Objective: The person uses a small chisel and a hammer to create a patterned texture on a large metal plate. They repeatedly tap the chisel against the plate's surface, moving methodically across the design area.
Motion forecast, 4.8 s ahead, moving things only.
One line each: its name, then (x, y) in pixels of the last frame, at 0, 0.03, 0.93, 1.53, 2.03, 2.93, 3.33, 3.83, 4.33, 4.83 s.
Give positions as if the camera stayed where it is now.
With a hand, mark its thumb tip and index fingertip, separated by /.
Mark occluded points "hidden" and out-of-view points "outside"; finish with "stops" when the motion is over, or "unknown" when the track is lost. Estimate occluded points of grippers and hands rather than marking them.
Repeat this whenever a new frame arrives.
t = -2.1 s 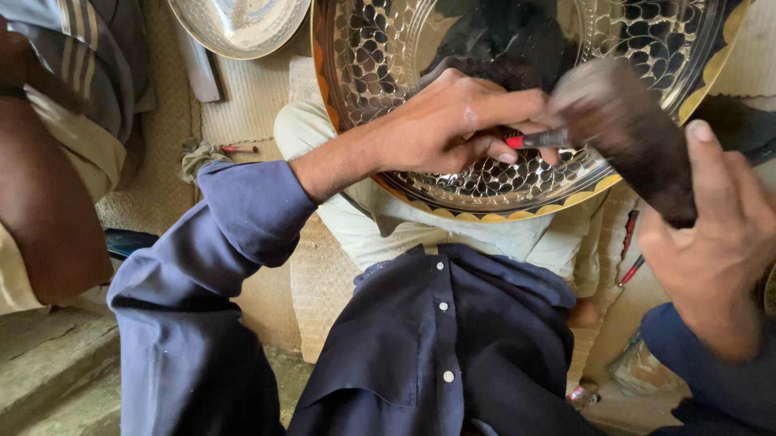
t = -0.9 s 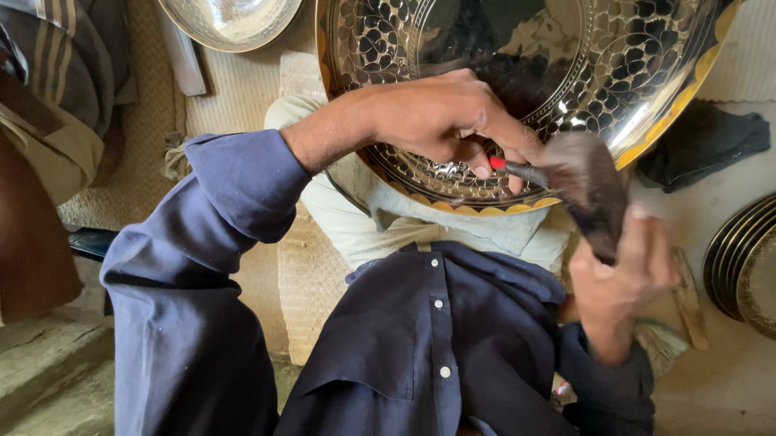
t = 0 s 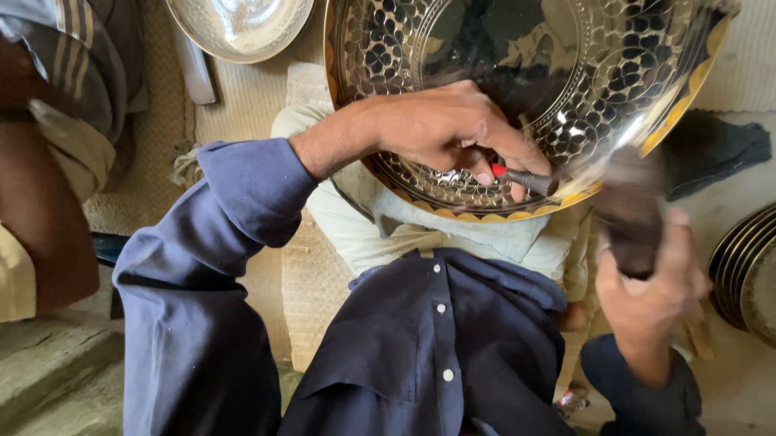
small chisel with red band: (523, 178) (523, 180) (524, 171) (528, 202) (525, 217) (519, 218) (521, 216) (528, 216) (538, 203) (523, 185)
dark wooden block mallet: (632, 216) (667, 218) (600, 195) (655, 276) (635, 306) (589, 253) (586, 253) (644, 294) (612, 231) (649, 229)
left hand: (491, 175)/(552, 171) (492, 176)/(554, 171) (483, 164)/(550, 165) (494, 206)/(562, 201) (492, 214)/(556, 220) (493, 212)/(558, 224) (494, 213)/(559, 224) (496, 212)/(558, 218) (500, 200)/(567, 204) (499, 209)/(559, 168)
right hand: (621, 239)/(687, 218) (623, 241)/(693, 218) (611, 238)/(652, 220) (570, 256)/(618, 250) (593, 266)/(637, 279) (594, 267)/(635, 260) (601, 266)/(638, 271) (607, 263)/(633, 265) (603, 260)/(651, 250) (561, 253)/(615, 243)

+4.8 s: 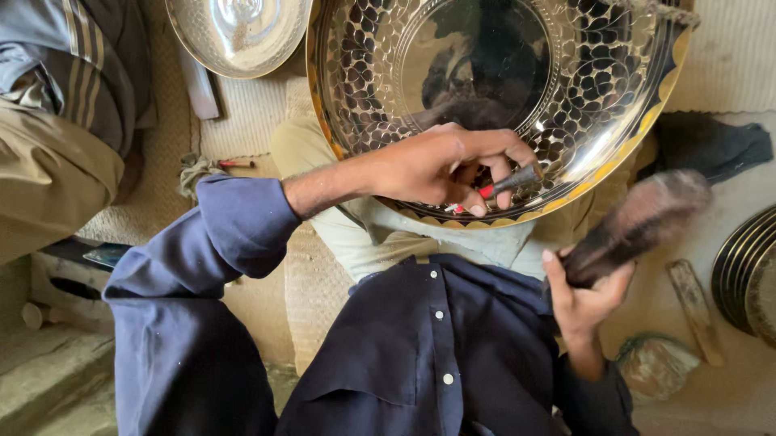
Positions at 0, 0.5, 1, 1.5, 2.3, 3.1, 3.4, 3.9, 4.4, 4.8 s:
small chisel with red band: (504, 184) (500, 206) (497, 205) (501, 208) (500, 209) (503, 200) (501, 165) (498, 188) stops
dark wooden block mallet: (635, 226) (657, 265) (578, 215) (657, 214) (614, 214) (681, 214) (694, 240) (686, 278) (577, 194) (571, 192)
left hand: (482, 208)/(538, 167) (473, 223)/(527, 198) (480, 222)/(535, 197) (479, 220)/(534, 198) (478, 225)/(531, 202) (484, 219)/(533, 186) (486, 190)/(536, 145) (471, 200)/(525, 176) (473, 204)/(524, 182) (472, 205)/(529, 174)
right hand: (551, 252)/(603, 241) (579, 272)/(670, 261) (575, 255)/(616, 238) (581, 242)/(670, 209) (603, 253)/(640, 221) (609, 243)/(645, 218) (590, 242)/(703, 229) (627, 267)/(754, 272) (589, 238)/(628, 210) (597, 232)/(635, 202)

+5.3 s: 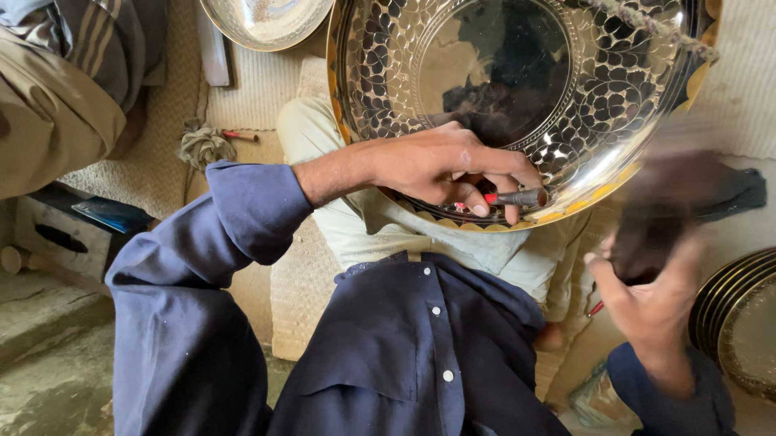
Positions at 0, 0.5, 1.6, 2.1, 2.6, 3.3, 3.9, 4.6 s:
small chisel with red band: (512, 197) (512, 197) (515, 183) (517, 182) (518, 185) (518, 187) (518, 185) (524, 179)
dark wooden block mallet: (664, 206) (652, 212) (705, 205) (662, 202) (600, 189) (682, 187) (642, 201) (656, 244)
left hand: (481, 204)/(541, 189) (481, 203)/(539, 188) (496, 195)/(548, 167) (482, 186)/(545, 169) (474, 184)/(538, 175) (472, 183)/(539, 173) (461, 176)/(538, 172) (507, 193)/(560, 161)
right hand: (600, 245)/(685, 195) (607, 251)/(637, 217) (622, 246)/(726, 214) (610, 232)/(649, 197) (611, 233)/(669, 185) (622, 233)/(694, 174) (619, 238)/(648, 215) (559, 230)/(614, 223)

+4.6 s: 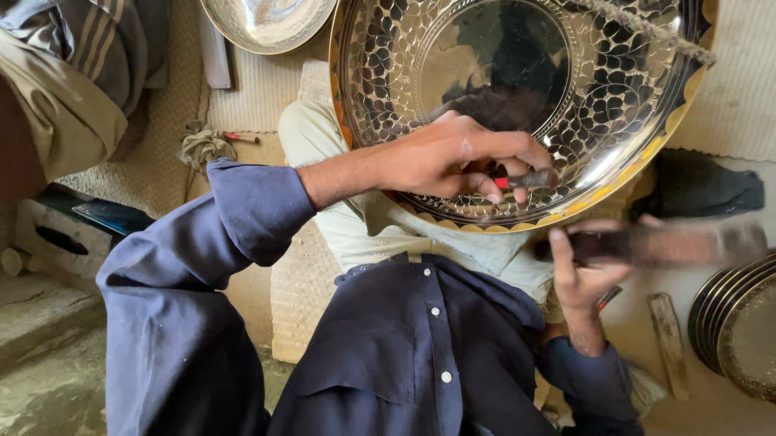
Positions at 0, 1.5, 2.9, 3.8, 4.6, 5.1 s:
dark wooden block mallet: (655, 246) (698, 171) (685, 223) (690, 186) (709, 174) (603, 191)
left hand: (505, 194)/(558, 163) (481, 182)/(548, 172) (511, 190)/(558, 153) (497, 190)/(551, 173) (496, 187)/(552, 174) (479, 172)/(556, 160)
right hand: (558, 232)/(613, 225) (614, 224)/(682, 180) (580, 230)/(679, 213) (609, 231)/(664, 206) (617, 232)/(691, 175) (651, 233)/(661, 189)

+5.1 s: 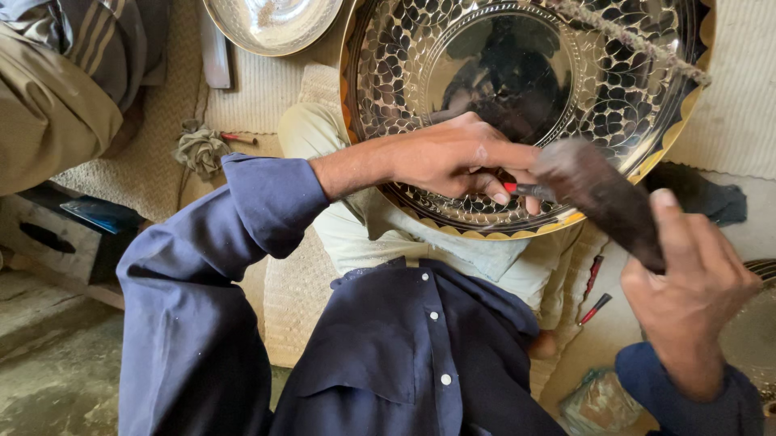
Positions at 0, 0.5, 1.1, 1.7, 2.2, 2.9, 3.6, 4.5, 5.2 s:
small chisel with red band: (527, 189) (543, 171) (538, 191) (540, 193) (540, 193) (545, 183) (549, 186) stops
dark wooden block mallet: (603, 200) (678, 216) (656, 219) (631, 205) (700, 214) (681, 213) (658, 217) (681, 204) (610, 199)
left hand: (485, 177)/(563, 168) (519, 191)/(567, 156) (496, 183)/(565, 181) (494, 183)/(566, 183) (500, 185)/(568, 184) (514, 189)/(570, 174) (520, 188)/(573, 173) (502, 178)/(569, 180) (500, 174)/(582, 173)
right hand: (647, 242)/(659, 198) (575, 240)/(677, 214) (607, 248)/(669, 228) (622, 246)/(695, 214) (637, 241)/(688, 215) (641, 248)/(711, 218) (564, 242)/(664, 238) (616, 244)/(726, 210) (637, 241)/(663, 209)

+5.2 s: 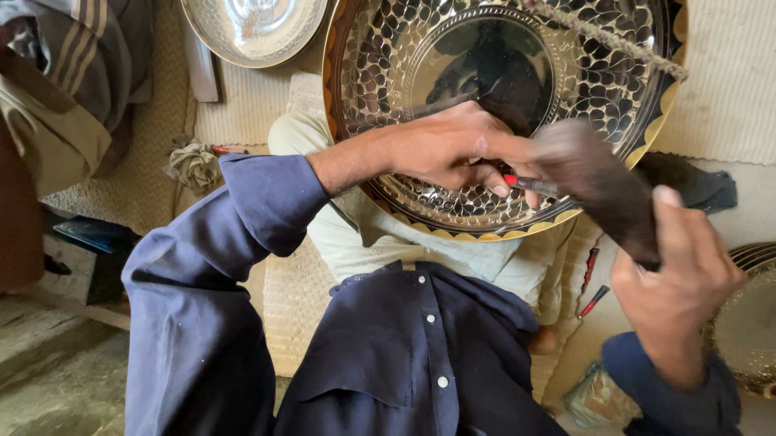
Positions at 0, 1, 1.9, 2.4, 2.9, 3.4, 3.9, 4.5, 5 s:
small chisel with red band: (531, 184) (536, 180) (448, 137) (462, 151) (461, 153) (456, 154) (455, 161) (463, 157) (470, 153)
dark wooden block mallet: (598, 190) (601, 185) (689, 200) (750, 199) (553, 157) (656, 113) (573, 135) (560, 146) (569, 139)
left hand: (487, 171)/(566, 166) (500, 179)/(574, 153) (465, 158)/(449, 117) (468, 167)/(465, 132) (464, 171)/(464, 137) (465, 170)/(457, 135) (462, 172)/(459, 138) (462, 167)/(466, 133) (467, 166)/(479, 136)
right hand: (628, 230)/(649, 197) (633, 242)/(671, 207) (585, 240)/(630, 229) (654, 225)/(685, 216) (637, 230)/(643, 207) (652, 208)/(659, 132) (632, 172)/(627, 82) (646, 193)/(648, 113) (640, 187)/(608, 109)

